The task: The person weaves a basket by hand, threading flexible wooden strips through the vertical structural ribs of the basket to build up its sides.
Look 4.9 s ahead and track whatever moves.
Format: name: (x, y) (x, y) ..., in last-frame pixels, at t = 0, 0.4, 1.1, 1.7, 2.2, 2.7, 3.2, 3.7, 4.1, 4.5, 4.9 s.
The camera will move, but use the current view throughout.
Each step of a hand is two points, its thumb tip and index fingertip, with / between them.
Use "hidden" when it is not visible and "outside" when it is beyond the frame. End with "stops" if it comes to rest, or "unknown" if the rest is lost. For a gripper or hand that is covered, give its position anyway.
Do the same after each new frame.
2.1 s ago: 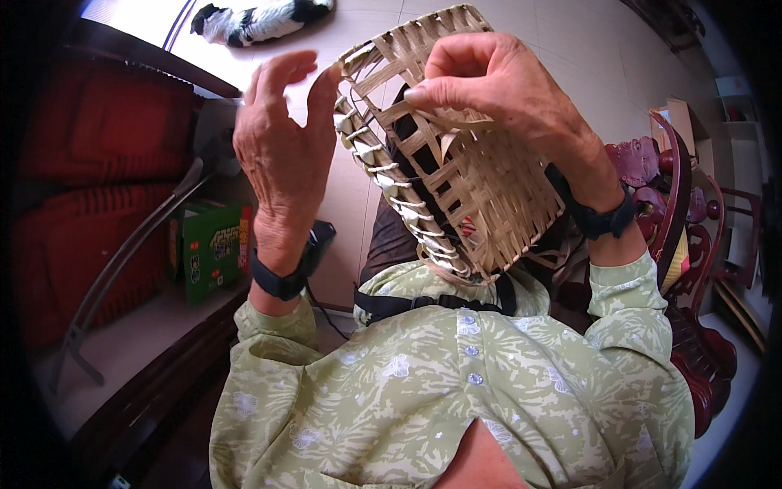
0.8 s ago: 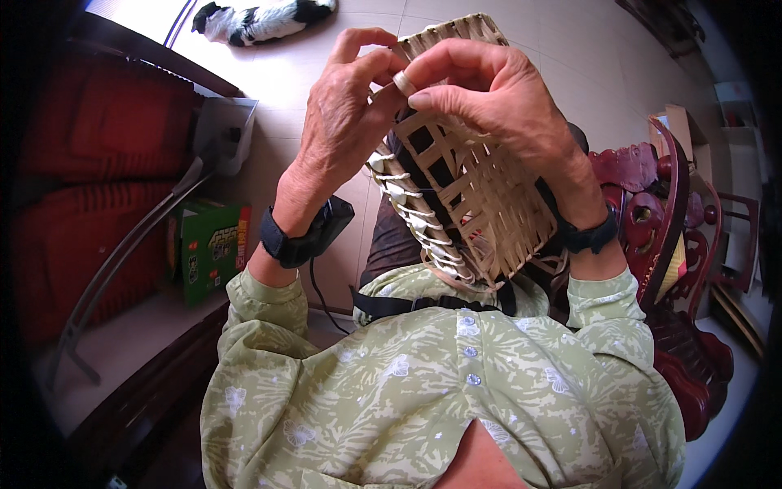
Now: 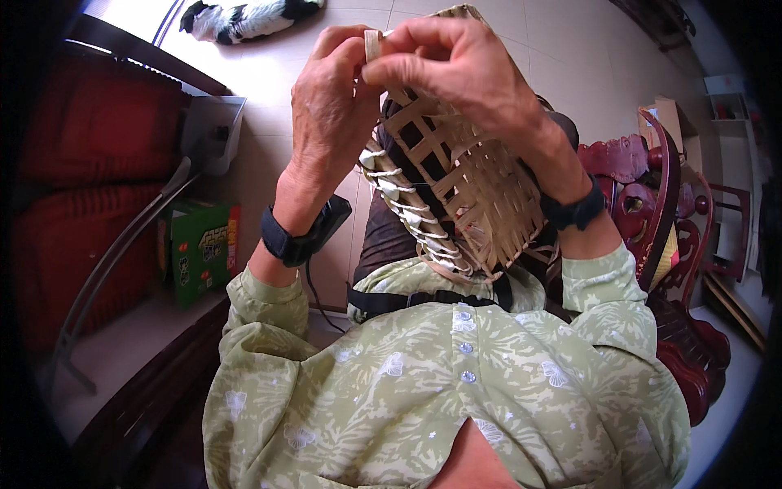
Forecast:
woven basket: (455, 153) (451, 151) (462, 149) (474, 145) (467, 157) (469, 145) (465, 156) (437, 156) (428, 153) (426, 153) (419, 147)
long flexible weaving strip: (373, 46) (394, 55) (408, 54) (373, 34) (363, 30) (490, 51) (394, 64) (369, 76) (344, 77) (341, 80) (363, 86)
left hand: (379, 59)/(379, 52) (386, 62)/(373, 61) (388, 63)/(377, 63) (390, 61)/(383, 62) (392, 68)/(384, 66) (388, 64)/(379, 67) (387, 74)/(379, 63) (361, 81)/(357, 79) (336, 64)/(360, 59) (350, 75)/(360, 76) (328, 68)/(336, 72)
right hand: (379, 72)/(387, 74) (404, 41)/(405, 52) (398, 3)/(397, 11) unknown

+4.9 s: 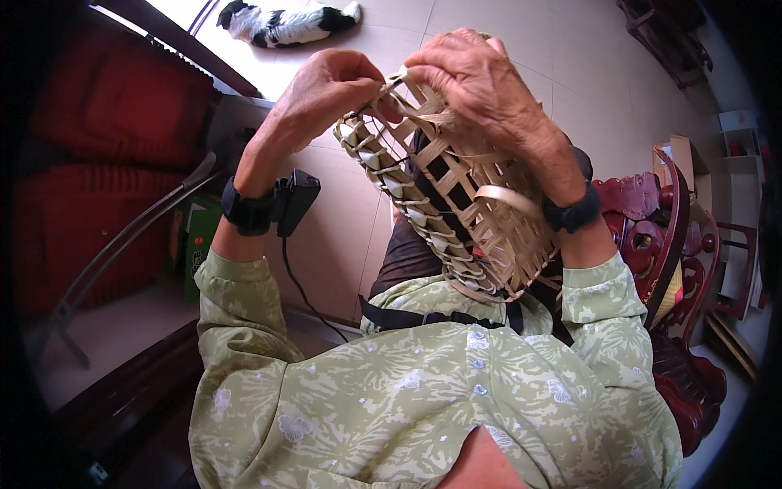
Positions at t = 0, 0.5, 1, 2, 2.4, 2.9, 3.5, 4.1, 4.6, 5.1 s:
woven basket: (455, 171) (456, 170) (459, 172) (463, 176) (465, 171) (465, 177) (545, 98) (556, 127) (534, 178) (529, 202)
long flexible weaving strip: (409, 108) (408, 93) (396, 95) (387, 79) (388, 56) (382, 37) outside (440, 157) (489, 274) (521, 313)
left hand: (380, 86)/(384, 90) (381, 69)/(381, 68) (380, 71)/(381, 70) (371, 65)/(379, 82) (372, 42)/(387, 57) (403, 73)/(416, 77) outside (483, 152)/(493, 159) (489, 275)/(498, 271) (507, 320)/(529, 314)
right hand: (420, 75)/(415, 71) (408, 127)/(423, 84) (407, 123)/(420, 108) (419, 85)/(424, 83) (405, 72)/(406, 66) outside/(361, 14) (574, 218)/(573, 205) (635, 132)/(635, 128) (613, 123)/(607, 122) (588, 103)/(585, 112)

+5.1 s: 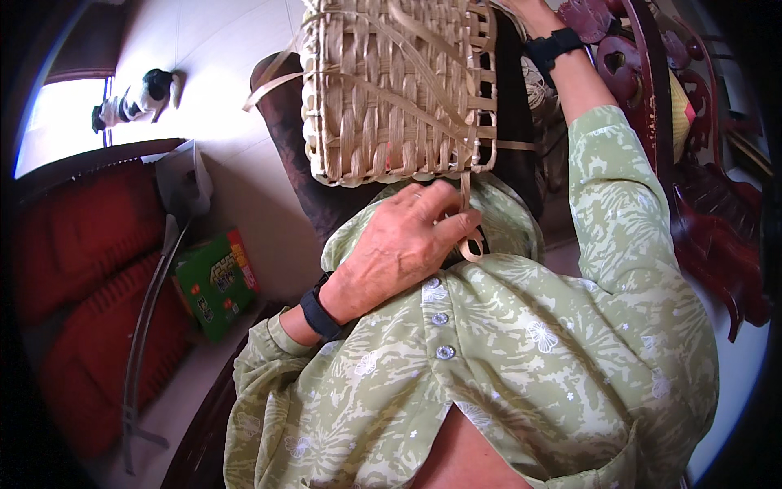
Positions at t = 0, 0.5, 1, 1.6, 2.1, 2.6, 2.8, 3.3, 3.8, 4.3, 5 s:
woven basket: (401, 86) (386, 79) (361, 79) (356, 61) (351, 59) (346, 54) stops
long flexible weaving strip: (466, 220) (474, 196) (475, 232) (477, 146) (490, 195) (487, 215) (523, 242) (486, 183) (459, 183) (453, 167) (574, 329)
left hand: (454, 236)/(475, 218) (463, 223)/(489, 201) (458, 224)/(493, 209) (420, 141)/(438, 129) (435, 153)/(450, 122) (504, 296)/(524, 291) (517, 312)/(534, 298) (484, 214)/(480, 229) (446, 166)/(471, 173) (424, 168)/(449, 190) (424, 183)/(452, 198)
right hand: outside (522, 62)/(516, 82) (462, 157)/(461, 187) (483, 165)/(496, 173) (501, 264)/(510, 255) (537, 163)/(481, 202) (478, 166)/(461, 189) (536, 256)/(493, 262) (492, 317)/(501, 311) (470, 231)/(474, 241) (472, 292)/(483, 293)

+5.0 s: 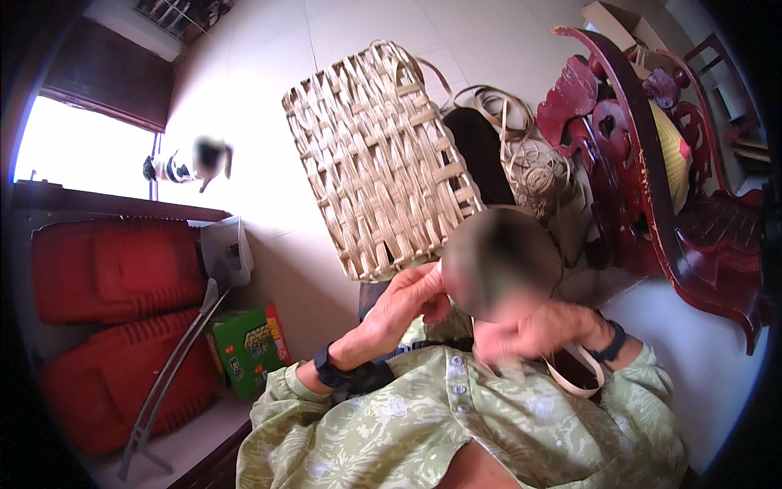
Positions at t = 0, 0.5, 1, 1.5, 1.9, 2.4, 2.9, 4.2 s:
long flexible weaving strip: (574, 381) (471, 352) (501, 355) (473, 316) (473, 290) (492, 292) (481, 352) (500, 297)
left hand: (441, 269)/(466, 282) (464, 299)/(473, 310) (482, 320)/(484, 329) (457, 260)/(468, 276) (491, 334)/(496, 302) (507, 359)/(499, 365) (462, 256)/(474, 270) (510, 356)/(506, 358)
right hand: (480, 356)/(492, 359) (469, 259)/(466, 280) (478, 249)/(463, 269) (490, 325)/(494, 338) (485, 334)/(498, 337) (483, 234)/(481, 270) (499, 317)/(503, 337) (481, 248)/(474, 280)

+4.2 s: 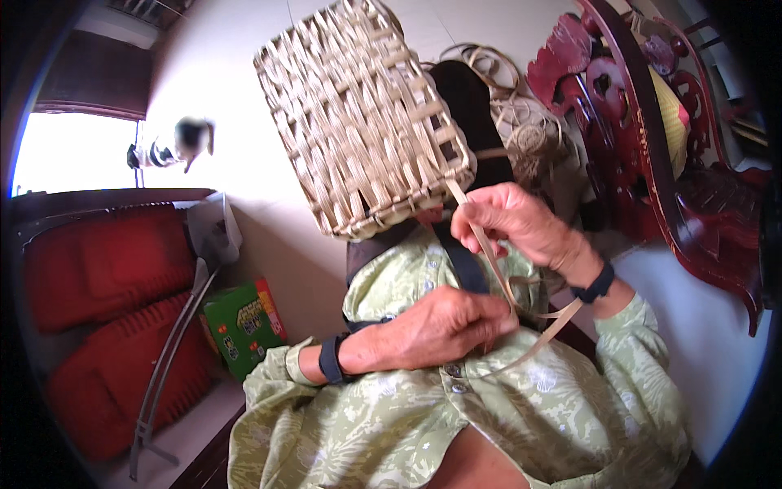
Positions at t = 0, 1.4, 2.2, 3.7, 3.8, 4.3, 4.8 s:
long flexible weaving strip: (491, 257) (478, 298) (458, 190) (497, 186) (491, 171) (491, 177) (523, 201)
left hand: (506, 324)/(502, 326) (442, 218)/(459, 240) (485, 258)/(497, 262) (535, 236)/(525, 246) (532, 233)/(523, 244) (514, 204)/(521, 221) (437, 157)/(433, 133)
right hand: (467, 203)/(462, 238) (500, 325)/(503, 329) (512, 251)/(486, 242) (518, 163)/(510, 170) (493, 162)/(489, 182) (541, 168)/(532, 175) (577, 241)/(580, 242)

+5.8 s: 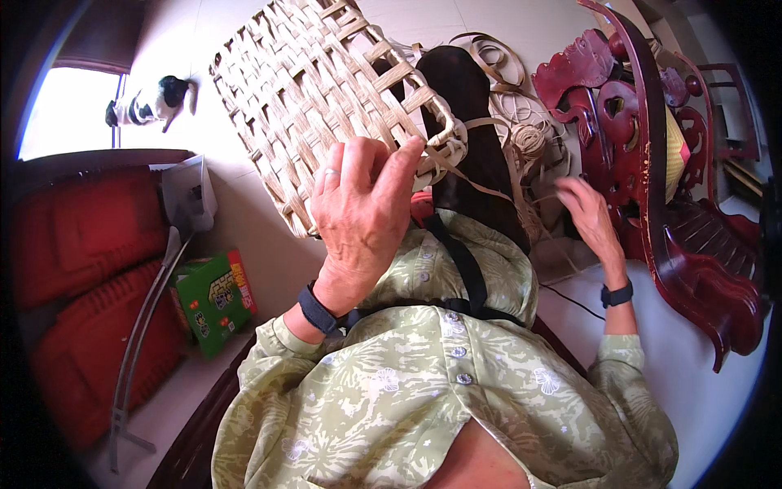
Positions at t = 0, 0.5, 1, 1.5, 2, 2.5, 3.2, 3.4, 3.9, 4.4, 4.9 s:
woven basket: (332, 108) (329, 108) (363, 134) (364, 152) (369, 139) (373, 144) (379, 142) (377, 136) (379, 141) stops
long flexible weaving strip: (483, 187) (432, 169) (436, 219) (438, 241) (443, 237) (451, 247) (474, 221) (465, 215) (453, 223) (452, 226) (468, 196)
left hand: (406, 169)/(415, 146) (405, 164)/(408, 141) (406, 204)/(419, 187) (409, 222)/(420, 212) (412, 228)/(428, 210) (438, 243)/(452, 220) (440, 223)/(448, 206) (420, 216)/(428, 199) (412, 222)/(424, 208) (445, 227)/(447, 214) (448, 223)/(457, 210)
right hand: (566, 199)/(564, 190) (433, 193)/(438, 188) (436, 248)/(458, 252) (437, 269)/(458, 271) (441, 268)/(462, 273) (445, 267)/(462, 271) (486, 228)/(484, 211) (490, 237)/(488, 222) (475, 258)/(472, 243) (475, 226)/(478, 218) (471, 174)/(481, 163)

